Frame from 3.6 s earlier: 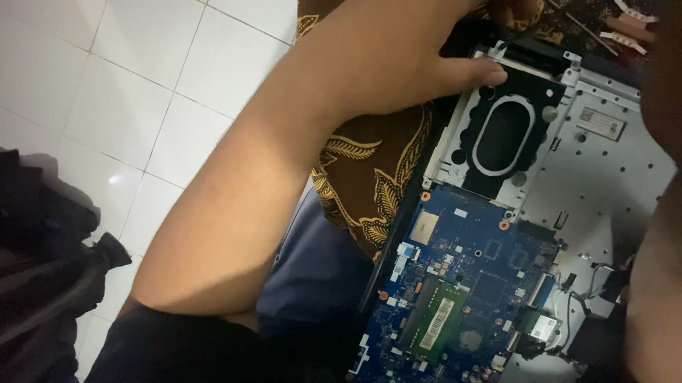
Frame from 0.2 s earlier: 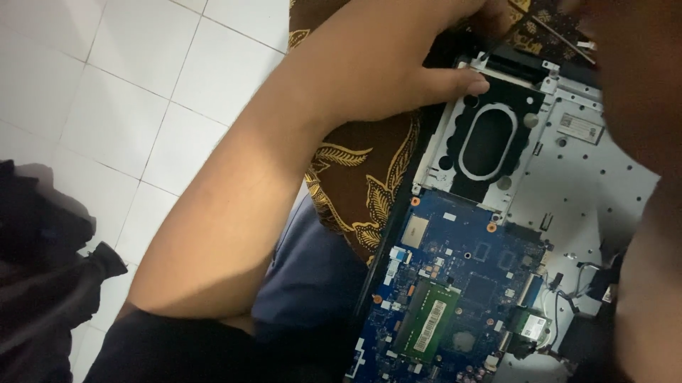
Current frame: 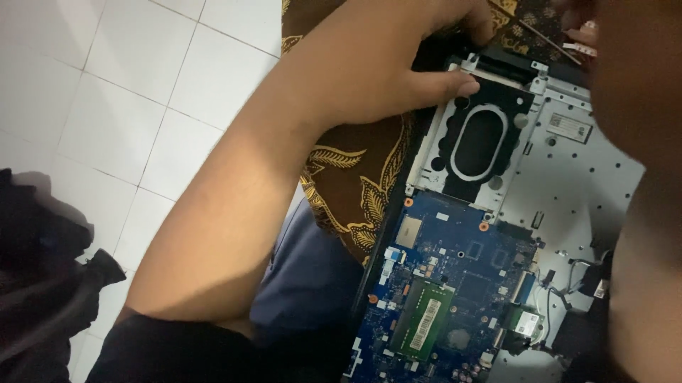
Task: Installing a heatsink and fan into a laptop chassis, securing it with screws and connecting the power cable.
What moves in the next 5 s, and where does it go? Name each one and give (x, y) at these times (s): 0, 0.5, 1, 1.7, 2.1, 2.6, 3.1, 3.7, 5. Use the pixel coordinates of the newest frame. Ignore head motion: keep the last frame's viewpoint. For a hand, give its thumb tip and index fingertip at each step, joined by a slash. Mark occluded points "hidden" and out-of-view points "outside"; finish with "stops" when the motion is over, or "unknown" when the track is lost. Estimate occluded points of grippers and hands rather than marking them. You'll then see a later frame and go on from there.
yellow and black screwdriver: hidden hidden outside (655, 231) (648, 241) (639, 254) (642, 246) outside outside
left hand: (471, 84)/(477, 43) (477, 111)/(479, 52) (470, 108)/(469, 55) (468, 108)/(468, 51) (466, 109)/(468, 51) (466, 108)/(467, 51) (471, 109)/(474, 49) (477, 74)/(479, 55) (460, 36)/(459, 37)

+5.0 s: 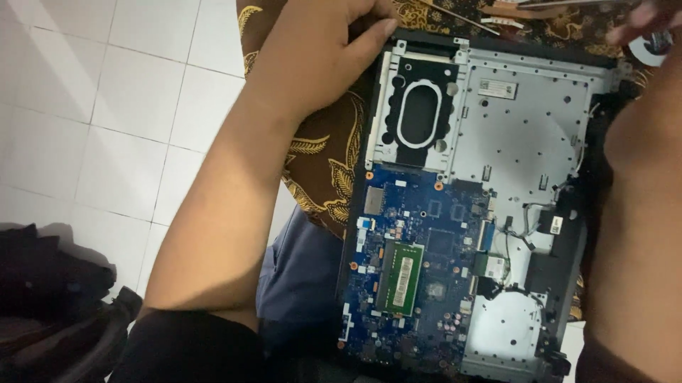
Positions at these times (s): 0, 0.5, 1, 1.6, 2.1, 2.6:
yellow and black screwdriver: (581, 3) (637, 83) (624, 124) (578, 139) (584, 141) (608, 167)
left hand: (387, 25)/(390, 27) (446, 151)/(453, 122) (457, 302)/(449, 221) (432, 299)/(431, 213) stops
right hand: (681, 33)/(637, 24) outside/(656, 21) (629, 125)/(580, 111) (586, 150)/(545, 135) (598, 152)/(548, 131) (623, 165)/(588, 172)

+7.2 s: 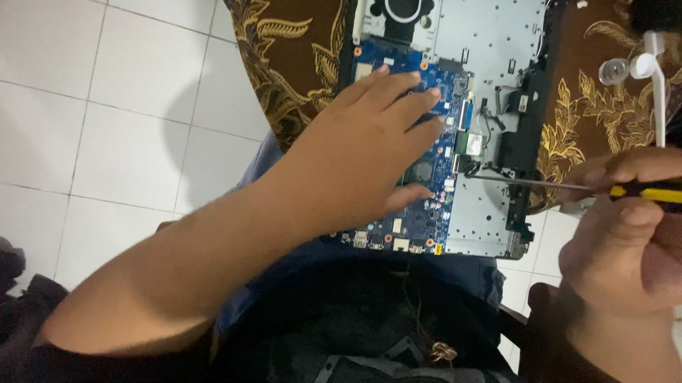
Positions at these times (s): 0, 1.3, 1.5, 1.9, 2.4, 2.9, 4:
open laptop chassis with blue motherboard: (442, 101) (442, 101) (442, 101) (442, 101) (442, 101) (441, 110) (420, 111)
yellow and black screwdriver: (616, 190) (572, 195) (568, 201) (576, 221) (534, 260) (553, 257) hidden
left hand: (426, 196)/(440, 124) (427, 191)/(438, 125) (427, 190)/(438, 125) (427, 195)/(441, 125) (426, 202)/(443, 125) (364, 81)/(317, 109) (342, 99)/(350, 97)
right hand: (640, 207)/(618, 171) (598, 217)/(557, 185) (585, 218)/(563, 188) (551, 213)/(643, 238) (508, 274)/(504, 240) (514, 260)/(535, 271) (497, 185)/(495, 179)

